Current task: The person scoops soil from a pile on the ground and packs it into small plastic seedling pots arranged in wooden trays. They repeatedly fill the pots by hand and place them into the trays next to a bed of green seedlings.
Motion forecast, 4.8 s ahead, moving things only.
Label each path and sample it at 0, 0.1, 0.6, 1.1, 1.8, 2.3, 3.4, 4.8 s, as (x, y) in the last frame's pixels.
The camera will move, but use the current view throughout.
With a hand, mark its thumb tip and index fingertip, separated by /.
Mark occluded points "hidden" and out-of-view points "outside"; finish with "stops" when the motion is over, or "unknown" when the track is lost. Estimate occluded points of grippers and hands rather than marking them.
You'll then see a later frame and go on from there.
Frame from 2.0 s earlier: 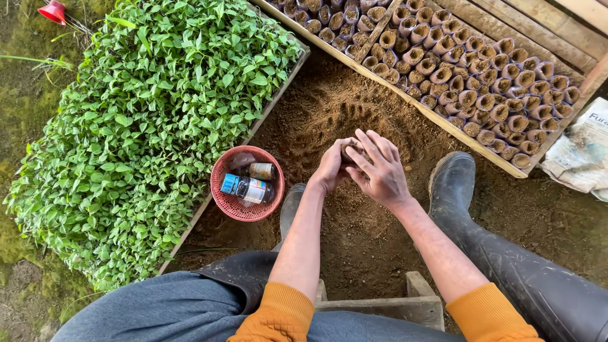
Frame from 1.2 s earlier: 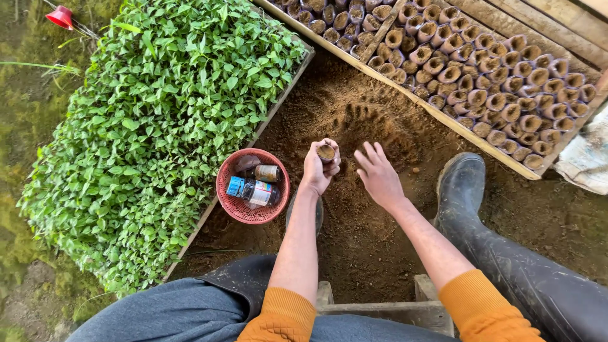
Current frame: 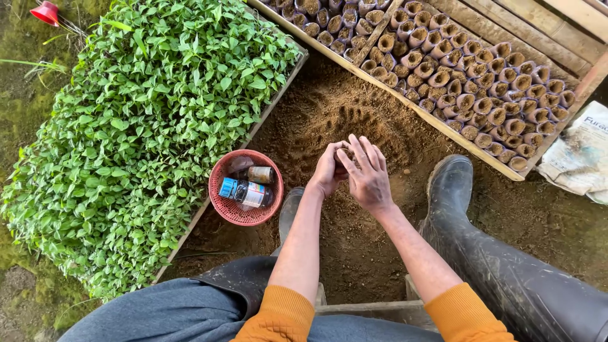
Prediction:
left hand: (342, 142)/(353, 151) (344, 140)/(355, 149) (345, 141)/(354, 149) (346, 143)/(354, 151) (341, 144)/(344, 155) (328, 144)/(358, 148) (383, 224)/(386, 202) (364, 200)/(357, 167)
right hand: (355, 165)/(336, 151) (354, 164)/(337, 150) (353, 165)/(336, 151) (361, 164)/(339, 150) (361, 161)/(344, 143) (346, 176)/(349, 157) (416, 140)/(420, 130) (488, 42)/(480, 40)

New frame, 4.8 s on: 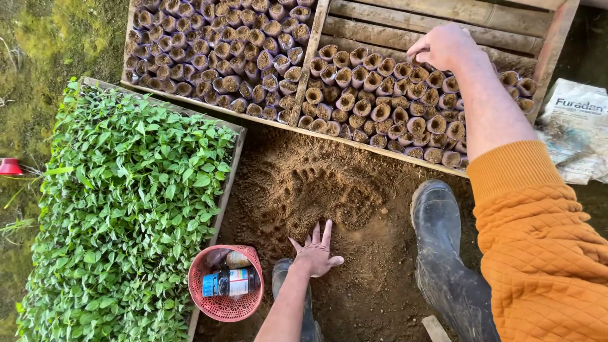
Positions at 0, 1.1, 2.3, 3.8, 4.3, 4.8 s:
small clear plastic seedling bag: hidden hidden hidden (219, 299) (219, 291) (231, 309)
dark bottle with blue cap: (230, 283) (230, 283) (221, 277) (231, 271) (237, 276) (234, 271)
left hand: (345, 258)/(330, 220) (298, 235)/(315, 221) (153, 329)/(156, 314) (224, 304)/(206, 298) (215, 299)/(214, 295) (231, 308)/(229, 304)
right hand: (415, 57)/(408, 56) (313, 273)/(303, 264) (227, 301)/(205, 275) (224, 305)/(212, 262) (236, 292)/(223, 276) (233, 299)/(236, 305)

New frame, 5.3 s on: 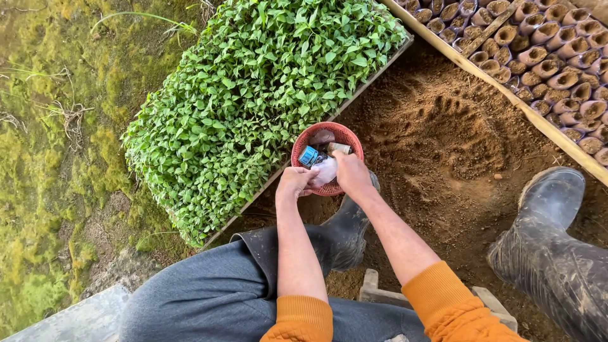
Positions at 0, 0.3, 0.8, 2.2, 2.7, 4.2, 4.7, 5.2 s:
small clear plastic seedling bag: (321, 174) (325, 174) (329, 170) (491, 129) (498, 129) (423, 152) stops
crumpled translucent plastic bag: (329, 165) (331, 156) (339, 148) stops
left hand: (320, 170)/(316, 176) (325, 171)/(318, 179) (325, 167)/(320, 170) (496, 118)/(481, 102) (506, 90)/(510, 100) (421, 145)/(419, 120) (426, 177)/(416, 174) (462, 167)/(452, 165)
right hand: (337, 170)/(330, 159) (351, 156)/(348, 152) (356, 154)/(350, 143) (501, 128)/(503, 127) (505, 126)/(506, 124) (446, 150)/(459, 121) (416, 154)/(407, 147) (457, 148)/(453, 126)

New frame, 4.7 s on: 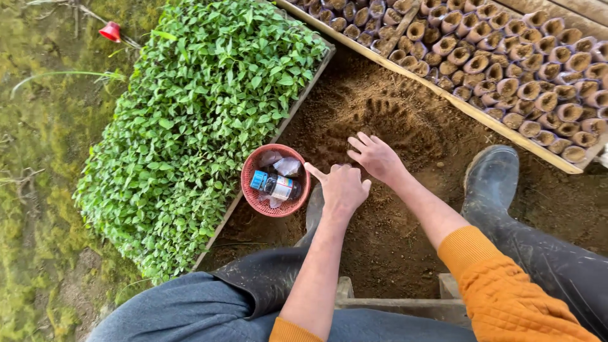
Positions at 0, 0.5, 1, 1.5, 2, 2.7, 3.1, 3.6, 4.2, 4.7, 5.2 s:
small clear plastic seedling bag: (358, 158) (359, 156) (361, 153) (350, 152) (339, 152) (342, 144) (344, 139) (356, 154) (350, 154) (345, 154) (366, 151)
left hand: (365, 184)/(357, 182) (397, 167)/(389, 166) (377, 177)/(371, 175) (377, 170)/(377, 171) (348, 172)/(353, 174) (376, 168)/(378, 173) (351, 159)/(358, 158) (372, 166)/(362, 174) (372, 170)/(373, 169) (355, 172)/(348, 166) (375, 167)/(374, 160)
right hand: (361, 157)/(351, 152) (388, 150)/(381, 128) (384, 158)/(378, 148) (427, 152)/(436, 142) (373, 153)/(383, 143) (397, 138)/(395, 122) (350, 198)/(346, 185) (377, 157)/(382, 138) (407, 142)/(416, 131) (371, 150)/(377, 144) (368, 151)/(365, 141)

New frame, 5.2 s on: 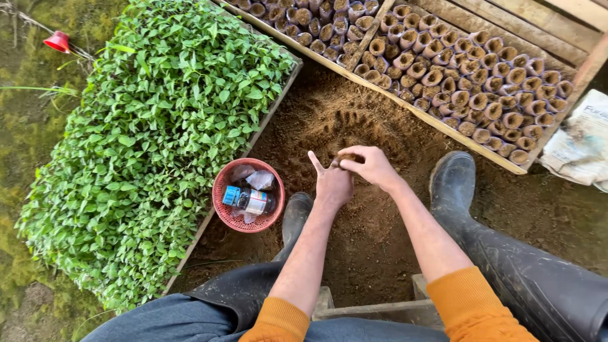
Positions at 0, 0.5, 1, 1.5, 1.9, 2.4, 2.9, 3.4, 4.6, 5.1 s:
small clear plastic seedling bag: (339, 162) (324, 162) (327, 172) (335, 168) (338, 163) (332, 166) (309, 172) (337, 161) (349, 155) (348, 154)
left hand: (348, 178)/(347, 171) (340, 181)/(331, 175) (337, 190)/(333, 188) (346, 185)/(346, 181) (344, 174)/(348, 177) (323, 158)/(337, 159) (299, 164)/(313, 165) (333, 153)/(342, 158) (344, 146)/(355, 152) (345, 140)/(356, 147)
right hand: (341, 163)/(338, 153) (347, 188)/(345, 175) (343, 167)/(338, 160) (354, 173)/(342, 168) (352, 171)/(346, 168) (333, 175)/(332, 173) (333, 173)/(326, 163) (338, 164)/(335, 156) (352, 164)/(355, 155) (346, 163)/(350, 156)

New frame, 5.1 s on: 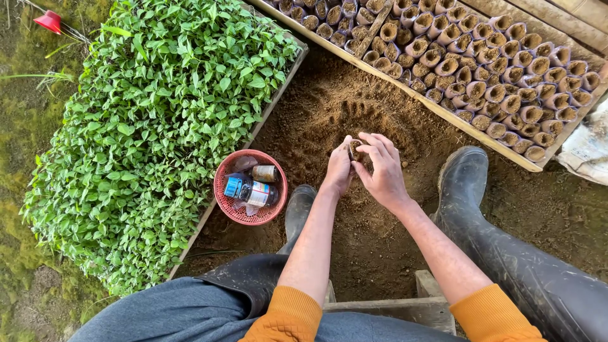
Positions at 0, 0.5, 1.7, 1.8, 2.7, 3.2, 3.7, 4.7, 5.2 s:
small clear plastic seedling bag: (355, 149) (352, 153) (334, 155) (337, 154) (343, 155) (329, 154) (333, 156) (345, 155) (346, 154)
left hand: (352, 134)/(364, 142) (350, 135)/(363, 143) (326, 142)/(342, 152) (328, 141)/(343, 150) (341, 136)/(356, 143) (326, 140)/(340, 150) (333, 146)/(339, 154) (342, 139)/(354, 147) (345, 140)/(356, 147)
right hand: (352, 160)/(357, 153) (355, 158)/(356, 147) (332, 159)/(329, 150) (338, 157)/(338, 145) (342, 168)/(340, 148) (345, 162)/(344, 145) (339, 152)/(334, 147) (342, 169)/(342, 150) (344, 172)/(339, 151)

